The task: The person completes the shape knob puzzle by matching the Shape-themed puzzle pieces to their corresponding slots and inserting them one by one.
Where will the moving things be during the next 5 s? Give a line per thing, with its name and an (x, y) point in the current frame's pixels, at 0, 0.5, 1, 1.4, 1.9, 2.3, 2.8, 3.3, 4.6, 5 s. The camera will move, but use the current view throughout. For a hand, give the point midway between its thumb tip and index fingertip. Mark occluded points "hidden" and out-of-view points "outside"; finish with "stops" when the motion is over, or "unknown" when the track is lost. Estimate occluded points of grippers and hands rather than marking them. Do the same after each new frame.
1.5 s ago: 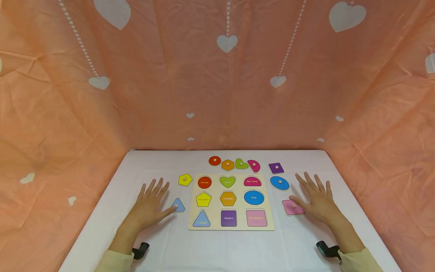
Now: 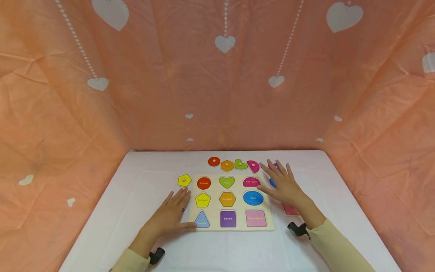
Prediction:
right hand: (257, 176) (246, 173) (234, 168) (229, 167) (222, 166) (219, 165) (216, 162) (213, 161) (210, 165) (210, 164)

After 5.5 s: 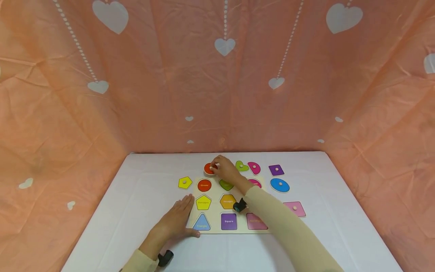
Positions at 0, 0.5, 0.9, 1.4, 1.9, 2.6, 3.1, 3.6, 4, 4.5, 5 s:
red circle puzzle piece: (211, 168) (207, 175) (205, 180) (204, 183) stops
right hand: (208, 169) (204, 176) (202, 180) (202, 183) (201, 184) (200, 184) (201, 184) (209, 176) (220, 170) (231, 167) (238, 167)

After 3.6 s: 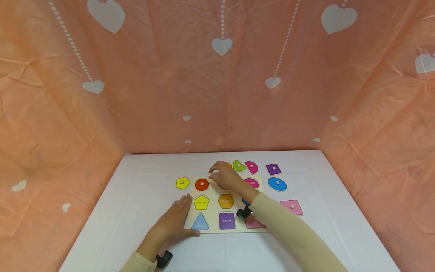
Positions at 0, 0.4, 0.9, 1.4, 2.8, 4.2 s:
green heart puzzle piece: (239, 166) (239, 166) (239, 166) (239, 166) (239, 166) (231, 171)
right hand: (206, 176) (218, 170) (229, 166) (236, 166) (236, 166) (230, 171)

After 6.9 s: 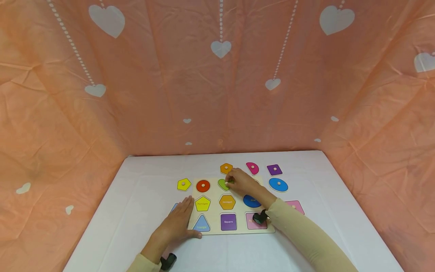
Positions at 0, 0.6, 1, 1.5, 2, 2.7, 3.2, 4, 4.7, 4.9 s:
right hand: (223, 185) (223, 185) (224, 184) (231, 179) (240, 173) (249, 167) stops

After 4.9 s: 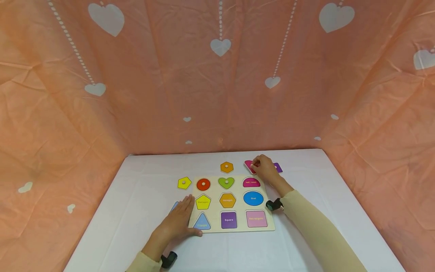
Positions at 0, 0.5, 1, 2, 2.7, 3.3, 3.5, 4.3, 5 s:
magenta half-circle puzzle piece: (251, 166) (250, 167) (250, 171) (251, 180) stops
right hand: (249, 166) (248, 168) (248, 173) (248, 180) (248, 182) stops

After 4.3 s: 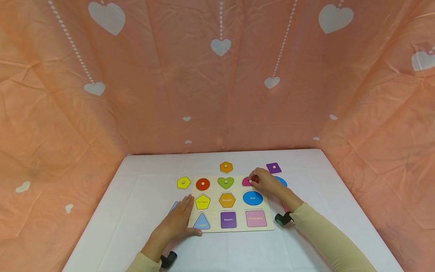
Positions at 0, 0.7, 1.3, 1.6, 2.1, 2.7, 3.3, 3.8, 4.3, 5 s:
right hand: (247, 183) (248, 184) (253, 192) (252, 194) (253, 199) (260, 209) stops

